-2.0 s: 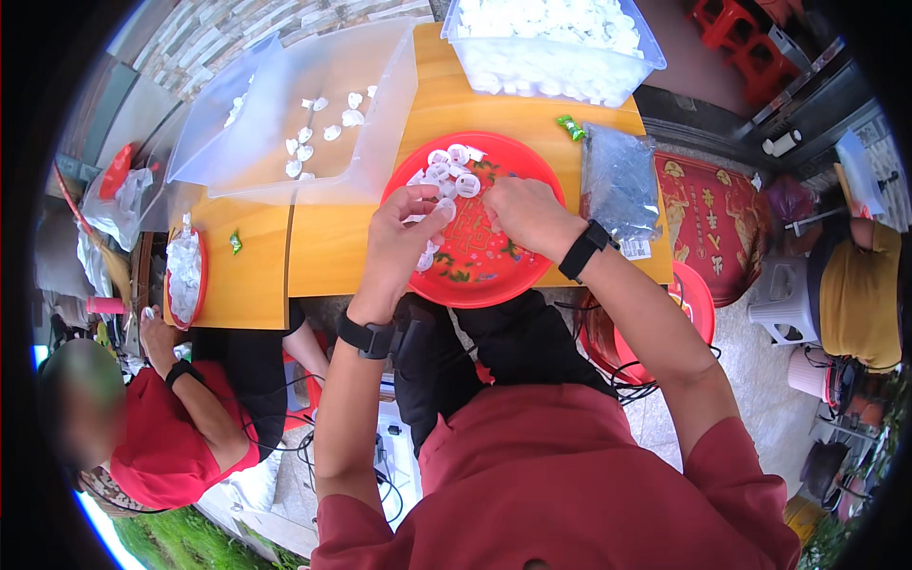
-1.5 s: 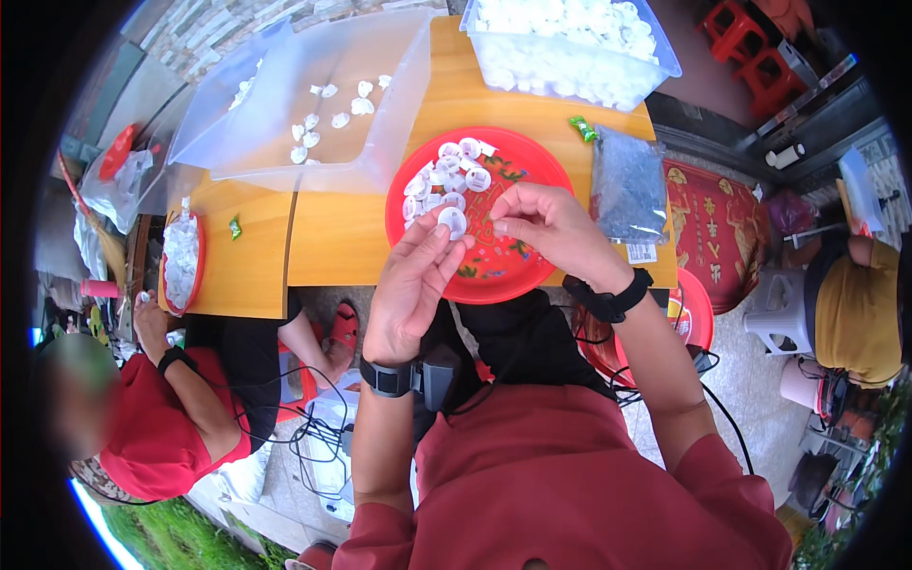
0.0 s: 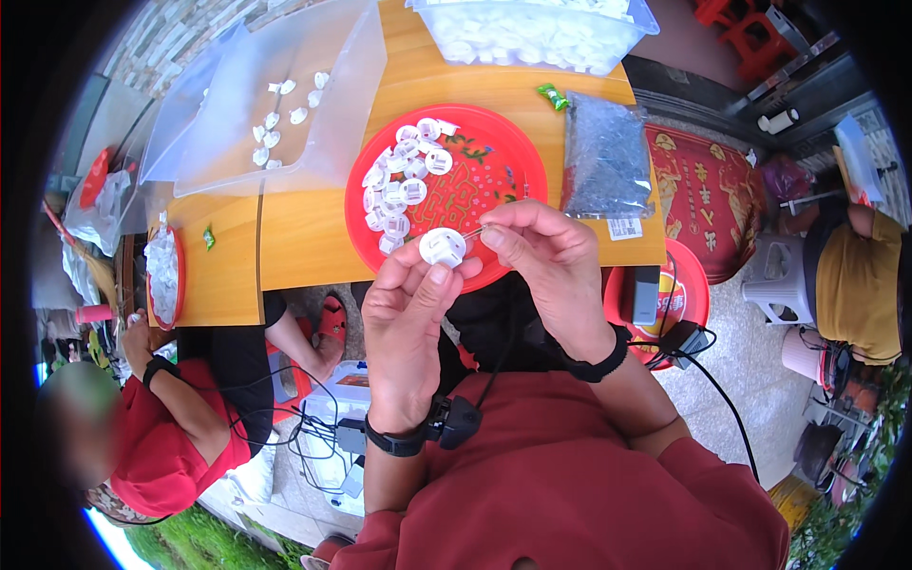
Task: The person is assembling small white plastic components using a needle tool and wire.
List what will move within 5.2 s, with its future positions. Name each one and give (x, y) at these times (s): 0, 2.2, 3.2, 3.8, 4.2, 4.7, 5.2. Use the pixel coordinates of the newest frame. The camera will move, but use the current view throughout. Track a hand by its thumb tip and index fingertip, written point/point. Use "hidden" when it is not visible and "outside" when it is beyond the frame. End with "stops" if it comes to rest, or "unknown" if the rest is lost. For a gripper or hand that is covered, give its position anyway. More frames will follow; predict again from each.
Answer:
white round plastic component: (442, 248) (452, 259) (434, 257) (440, 261) (444, 258) (458, 266) (461, 276)
thin metal wire clip: (473, 232) (471, 251) (459, 255) (458, 265) (460, 273) (472, 281) (471, 289)
left hand: (434, 268)/(436, 239) (455, 276)/(436, 240) (451, 274)/(420, 244) (455, 281)/(427, 247) (453, 281)/(432, 246) (459, 288)/(441, 262) (453, 289)/(443, 271)
right hand: (490, 235)/(485, 218) (483, 259)/(485, 246) (474, 268)/(486, 253) (475, 276)/(484, 261) (474, 286)/(480, 246) (479, 296)/(470, 244) (475, 298)/(473, 253)

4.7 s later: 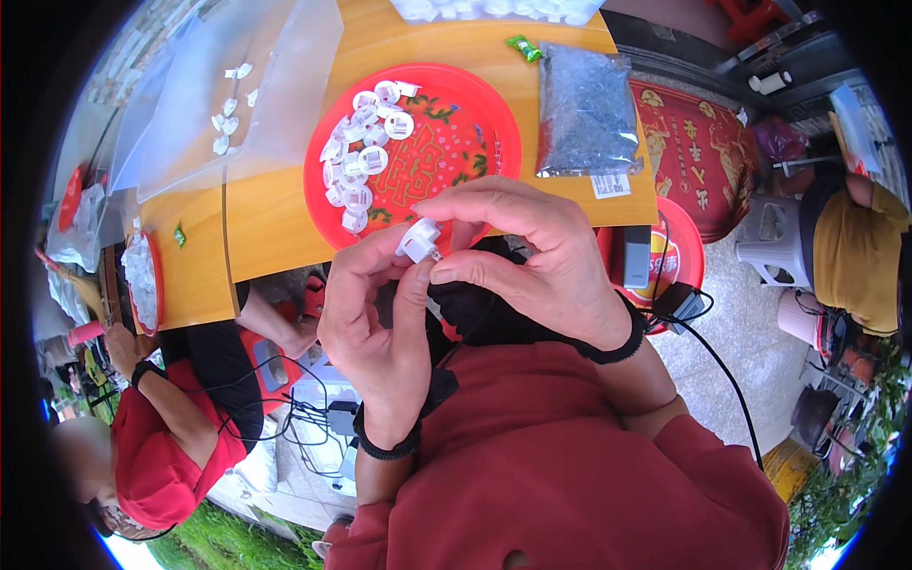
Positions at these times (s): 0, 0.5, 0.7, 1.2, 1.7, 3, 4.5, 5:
white round plastic component: hidden hidden hidden hidden hidden hidden (391, 249) (382, 284)
thin metal wire clip: hidden hidden hidden hidden hidden hidden (421, 215) (423, 253)
left hand: (423, 264)/(399, 236) (415, 266)/(400, 247) (415, 268)/(403, 247) (415, 260)/(409, 242) (419, 260)/(410, 236) (403, 131)/(407, 107) (413, 224)/(418, 215) (408, 259)/(416, 251)
right hand: (444, 272)/(427, 214) (438, 275)/(429, 225) (436, 284)/(431, 225) (431, 282)/(435, 229) (433, 274)/(435, 217) (517, 174)/(525, 168) (440, 218)/(438, 197) (433, 260)/(435, 192)

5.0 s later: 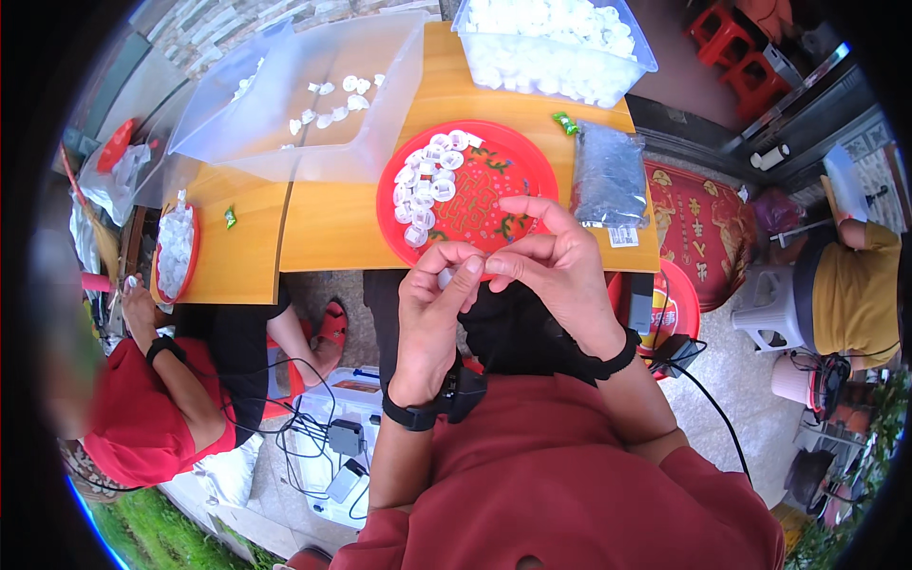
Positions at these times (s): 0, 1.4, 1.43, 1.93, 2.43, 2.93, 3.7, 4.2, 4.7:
white round plastic component: (446, 278) (469, 258) (471, 254) (481, 232) (462, 223) (467, 223) stops
thin metal wire clip: (484, 258) (486, 244) (484, 239) (492, 211) (482, 215) (480, 225) stops
left hand: (473, 260)/(478, 257) (480, 268)/(465, 229) (482, 263)/(467, 224) (470, 232)/(468, 213) (462, 229)/(454, 202) (470, 237)/(459, 209) (475, 242)/(460, 215) stops
right hand: (494, 262)/(500, 214) (501, 241)/(496, 235) (498, 239)/(494, 233) (505, 213)/(504, 207) (495, 219)/(494, 214) (491, 232)/(493, 226) (493, 239)/(503, 227) stops

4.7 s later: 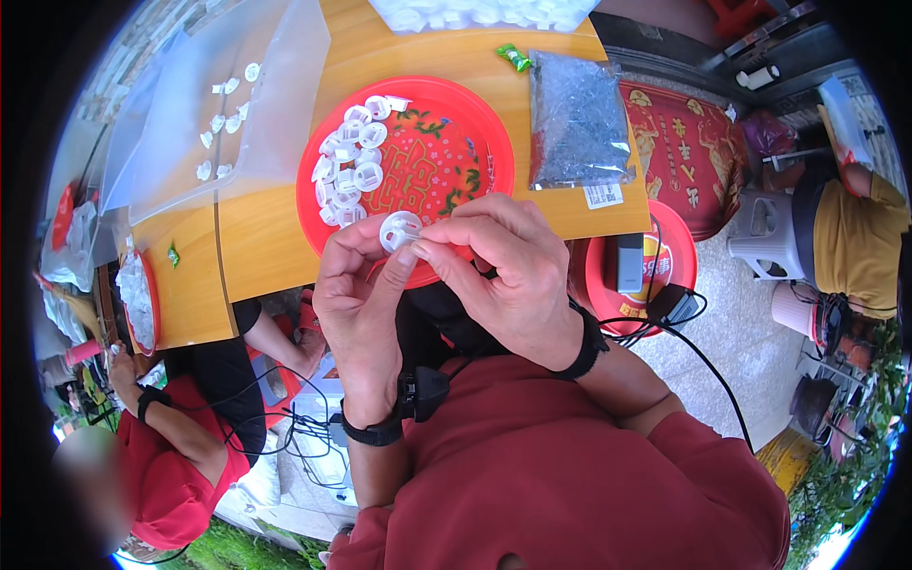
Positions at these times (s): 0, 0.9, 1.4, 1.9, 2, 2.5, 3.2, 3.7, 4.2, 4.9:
white round plastic component: (400, 232) (401, 234) (425, 240) (440, 249) (444, 251) (425, 249) (425, 243) (384, 216) hidden hidden
thin metal wire clip: (413, 237) (416, 233) (442, 252) (452, 263) (456, 264) (439, 263) (435, 257) hidden hidden hidden
left hand: (412, 251)/(386, 223) (418, 252)/(393, 224) (434, 264)/(414, 231) (439, 270)/(427, 234) (440, 269)/(430, 235) (426, 267)/(404, 249) (422, 257)/(405, 248) (387, 237)/(355, 212) (356, 175)/(339, 150) (349, 180)/(347, 172)
right hand: (431, 248)/(441, 236) (433, 245)/(441, 233) (445, 270)/(435, 211) (451, 275)/(451, 224) (453, 276)/(454, 225) (443, 278)/(436, 223) (444, 269)/(435, 225) (461, 251)/(464, 203) (493, 192)/(499, 183) (473, 174)/(481, 171)

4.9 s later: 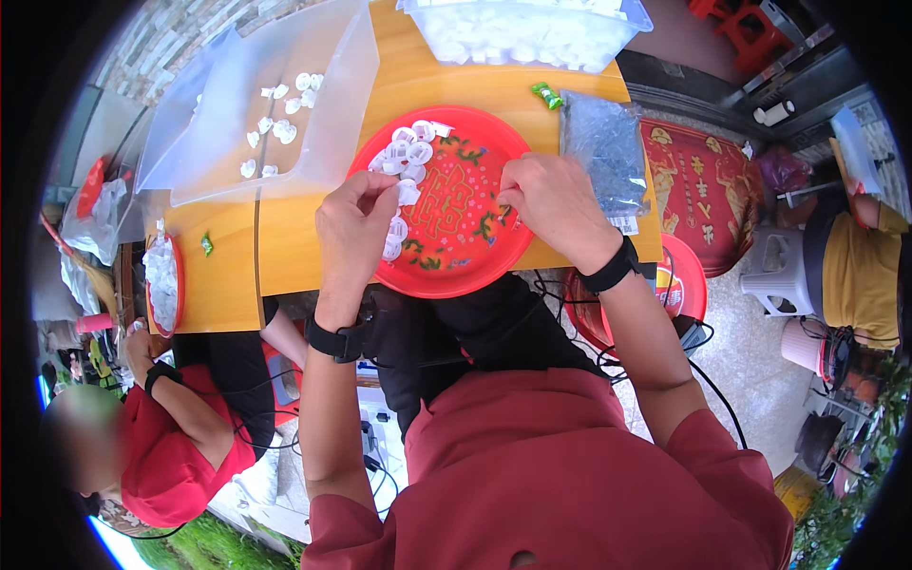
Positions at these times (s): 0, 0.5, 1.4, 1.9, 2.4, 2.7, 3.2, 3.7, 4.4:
white round plastic component: (406, 191) (416, 233) (443, 289) (442, 249) (438, 243) (432, 245) (437, 244) (448, 249) (445, 249)
thin metal wire clip: hidden hidden (457, 249) (476, 234) (476, 240) (474, 243) (461, 253) (467, 249) (466, 247)
left hand: (394, 194)/(392, 187) (391, 232)/(405, 216) (444, 256)/(458, 254) (438, 265)/(433, 231) (431, 260)/(424, 221) (432, 256)/(418, 214) (450, 264)/(429, 218) (460, 268)/(438, 219) (458, 266)/(436, 221)
right hand: (506, 200)/(513, 198) (505, 207)/(505, 209) (474, 243)/(465, 232) (495, 241)/(498, 227) (494, 249)/(503, 236) (491, 251)/(502, 241) (482, 262)/(491, 252) stops

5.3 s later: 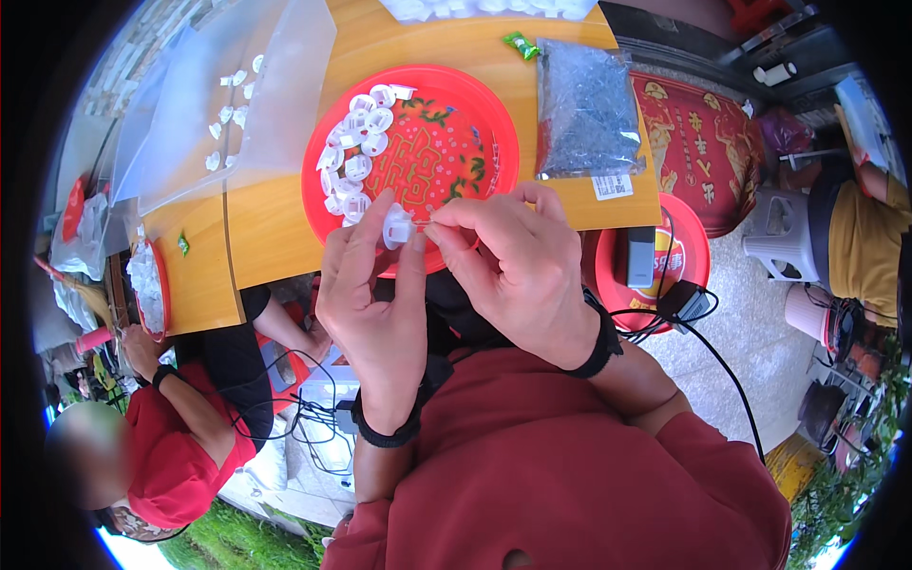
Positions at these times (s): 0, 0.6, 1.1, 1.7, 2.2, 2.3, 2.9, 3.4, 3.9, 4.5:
white round plastic component: (396, 227) (402, 227) (401, 232) (412, 227) (412, 228) (413, 225) (416, 222) (416, 223) (412, 225) (428, 224)
thin metal wire clip: (420, 224) (423, 220) (421, 226) (427, 222) (430, 223) (428, 223) (430, 217) (433, 216) (432, 220) (447, 236)
left hand: (417, 237)/(389, 192) (423, 241)/(399, 195) (419, 244)/(396, 200) (422, 246)/(407, 201) (420, 239)/(403, 206) (418, 239)/(406, 204) (419, 239)/(407, 198) (422, 236)/(407, 203) (427, 238)/(402, 204) (435, 246)/(420, 208)
right hand: (445, 230)/(449, 219) (445, 230)/(452, 219) (444, 235)/(447, 224) (446, 231)/(454, 221) (446, 231)/(454, 221) (444, 232)/(452, 222) (445, 230)/(453, 220) (448, 225)/(459, 216) (449, 228)/(459, 222) (447, 257)/(442, 199)

